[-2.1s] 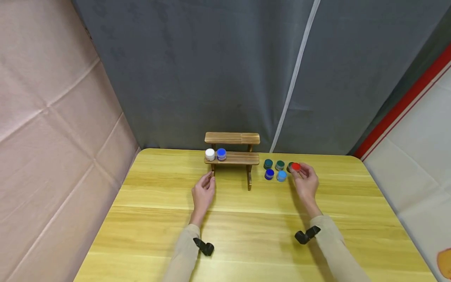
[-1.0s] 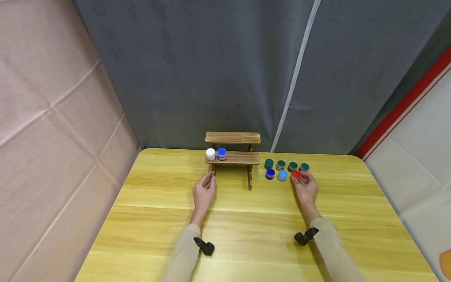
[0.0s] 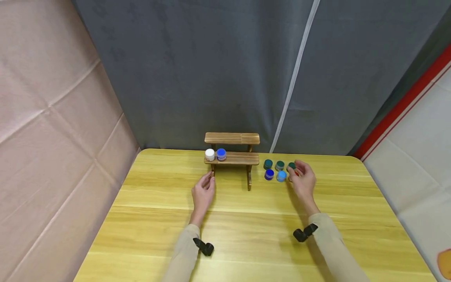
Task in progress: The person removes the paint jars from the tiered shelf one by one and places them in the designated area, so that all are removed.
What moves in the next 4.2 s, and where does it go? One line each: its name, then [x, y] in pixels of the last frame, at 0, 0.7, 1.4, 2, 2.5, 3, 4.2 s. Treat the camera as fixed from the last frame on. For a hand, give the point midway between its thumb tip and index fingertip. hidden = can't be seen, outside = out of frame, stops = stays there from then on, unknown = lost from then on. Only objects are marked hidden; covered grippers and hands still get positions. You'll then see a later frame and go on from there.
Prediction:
violet-blue paint jar: [221, 154] [221, 154] [221, 154] [221, 154] [221, 154] [221, 154] [230, 152]
right hand: [294, 165] [277, 157] [261, 155] [246, 155] [234, 154] [222, 153] [229, 150]

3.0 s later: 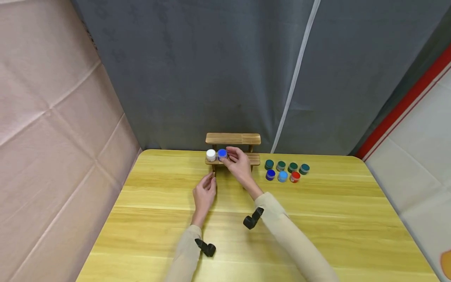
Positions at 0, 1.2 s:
violet-blue paint jar: [222, 155] [231, 153]

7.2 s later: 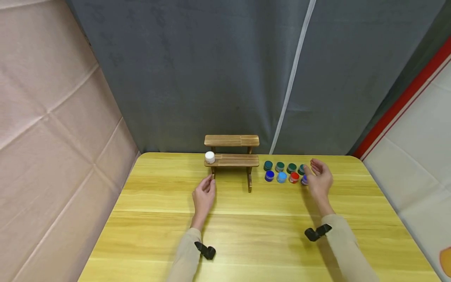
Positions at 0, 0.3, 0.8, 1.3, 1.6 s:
right hand: [310, 163] [303, 159] [287, 153] [271, 151] [260, 150]

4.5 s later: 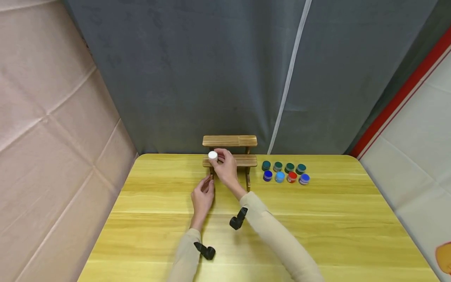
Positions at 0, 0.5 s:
white paint jar: [213, 157] [225, 157]
right hand: [211, 155] [222, 155]

